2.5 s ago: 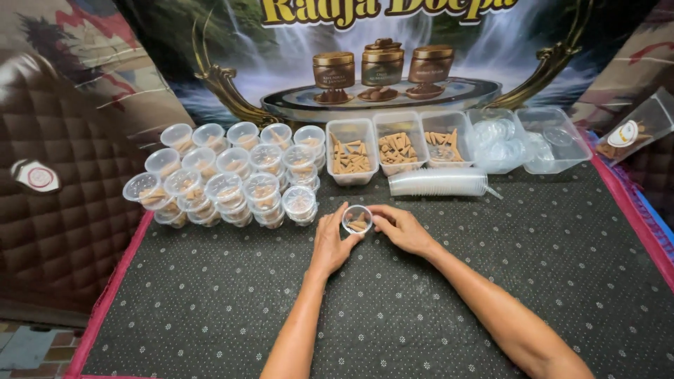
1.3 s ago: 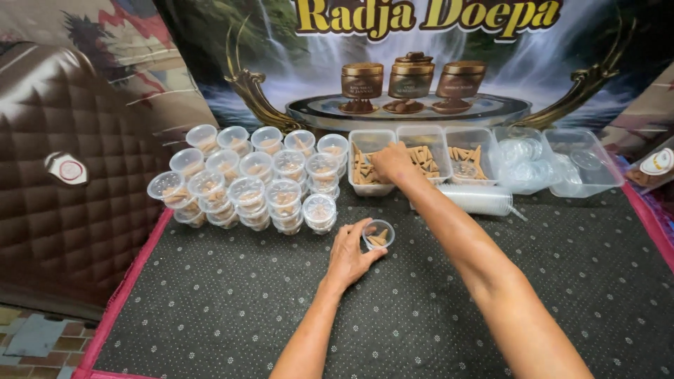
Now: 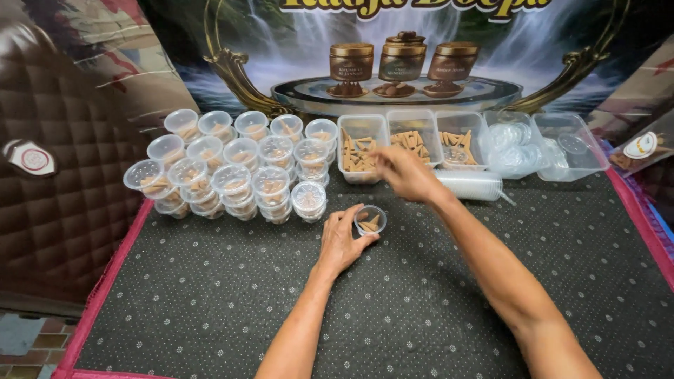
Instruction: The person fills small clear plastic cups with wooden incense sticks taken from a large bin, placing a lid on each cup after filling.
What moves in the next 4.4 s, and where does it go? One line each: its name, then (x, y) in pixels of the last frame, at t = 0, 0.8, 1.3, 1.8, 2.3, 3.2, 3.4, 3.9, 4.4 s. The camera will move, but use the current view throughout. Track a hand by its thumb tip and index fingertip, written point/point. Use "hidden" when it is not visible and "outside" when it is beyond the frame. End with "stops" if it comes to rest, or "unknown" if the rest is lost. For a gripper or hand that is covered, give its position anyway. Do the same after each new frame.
small clear plastic cup with incense cones: (369, 221) (395, 215) (396, 215) (395, 214) (395, 213) (395, 214) (393, 214) (398, 213) (398, 213)
round clear plastic lid: hidden hidden hidden hidden hidden hidden (507, 124) (432, 208) (409, 227)
left hand: (377, 239)/(363, 207) (390, 232)/(385, 199) (394, 235)/(385, 198) (392, 235)/(382, 200) (392, 235)/(382, 200) (392, 236)/(383, 201) (390, 236)/(379, 201) (406, 229)/(404, 200) (408, 231)/(408, 228)
right hand: (381, 172)/(370, 158) (404, 228)/(405, 200) (400, 230)/(405, 204) (468, 168)/(465, 160) (496, 140)/(502, 138) (506, 131)/(504, 126) (517, 120)/(519, 118) (436, 199)/(431, 190) (410, 228)/(402, 221)

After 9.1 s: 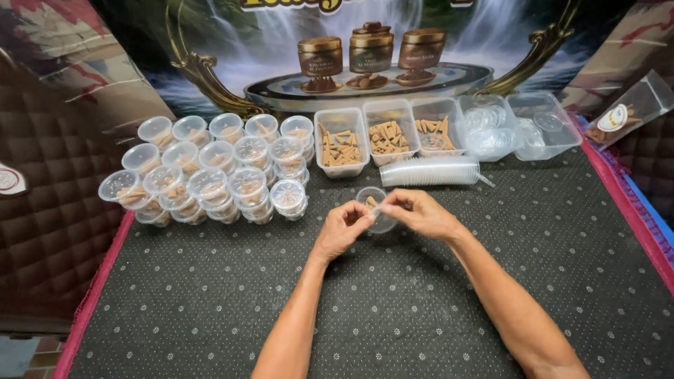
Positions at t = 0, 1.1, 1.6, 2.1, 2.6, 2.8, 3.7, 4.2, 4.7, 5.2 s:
right hand: (381, 211)/(378, 210) (381, 213)/(377, 212) (390, 211)/(386, 210) (379, 214)/(375, 213) (388, 205)/(386, 203) (384, 211)/(381, 210) (388, 212)/(388, 210) (389, 206)/(386, 205) (394, 207)/(391, 204) (388, 209)/(383, 208)

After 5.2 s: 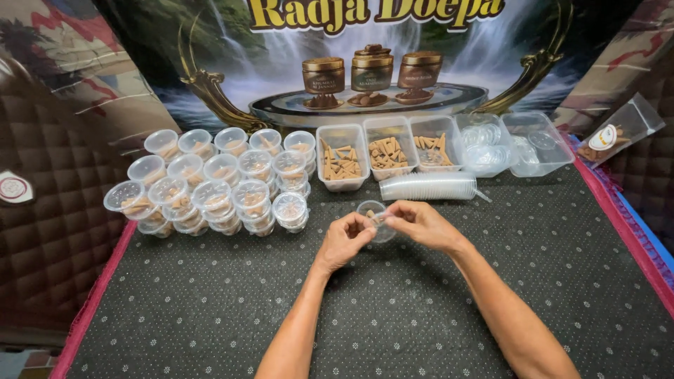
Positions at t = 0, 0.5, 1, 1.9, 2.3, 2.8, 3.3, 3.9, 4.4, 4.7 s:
round clear plastic lid: (380, 226) (378, 223) (378, 226) (378, 221) (378, 220) (377, 224) (378, 218) (399, 196) (385, 217) (375, 215)
left hand: (378, 231)/(375, 227) (378, 227)/(376, 224) (376, 228)/(372, 224) (378, 227)/(374, 223) (376, 225)/(372, 221) (378, 228)/(374, 224) (376, 225)/(371, 221) (376, 237)/(353, 198) (374, 227)/(356, 196) (379, 230)/(362, 195)
right hand: (386, 224)/(382, 222) (390, 220)/(388, 218) (382, 226)/(382, 223) (391, 221)/(388, 218) (390, 223)/(388, 220) (383, 219)/(381, 218) (389, 217)/(387, 214) (414, 196)/(413, 193) (396, 220)/(392, 212) (386, 225)/(387, 213)

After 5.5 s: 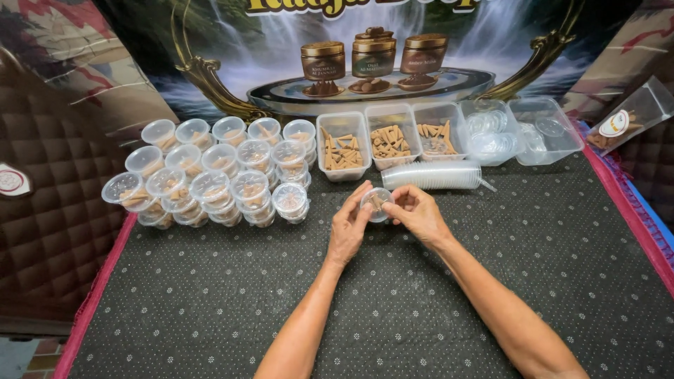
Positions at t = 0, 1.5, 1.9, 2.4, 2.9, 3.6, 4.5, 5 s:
small clear plastic cup with incense cones: (376, 205) (388, 210) (385, 218) (387, 223) (382, 209) (377, 202) stops
round clear plastic lid: (376, 203) (387, 209) (384, 217) (387, 222) (382, 208) (377, 200) stops
left hand: (372, 204)/(372, 186) (381, 208)/(377, 205) (379, 212)/(378, 206) (383, 216)/(377, 216) (372, 204)/(370, 200) (371, 204)/(361, 187) stops
right hand: (383, 206)/(391, 197) (395, 192)/(392, 191) (383, 202)/(381, 199) (381, 207)/(380, 205) (383, 202)/(385, 191) (382, 207)/(386, 188) (380, 206)/(387, 185) (384, 201)/(383, 189)

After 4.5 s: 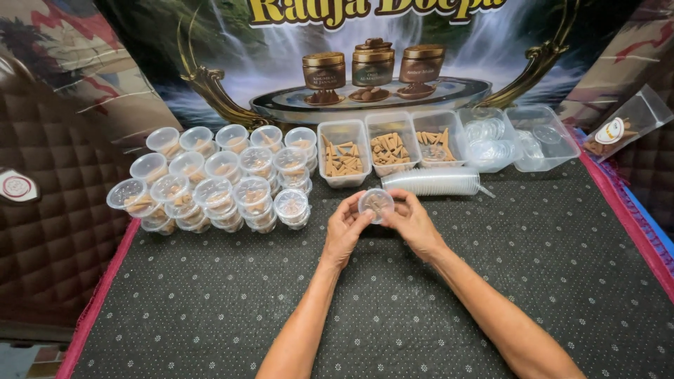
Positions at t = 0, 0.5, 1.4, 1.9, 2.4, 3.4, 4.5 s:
right hand: (380, 212)/(386, 191) (384, 207)/(382, 196) (375, 225)/(386, 195) (387, 207)/(383, 193) (381, 220)/(391, 194) (385, 212)/(388, 195) (375, 225)/(388, 198)

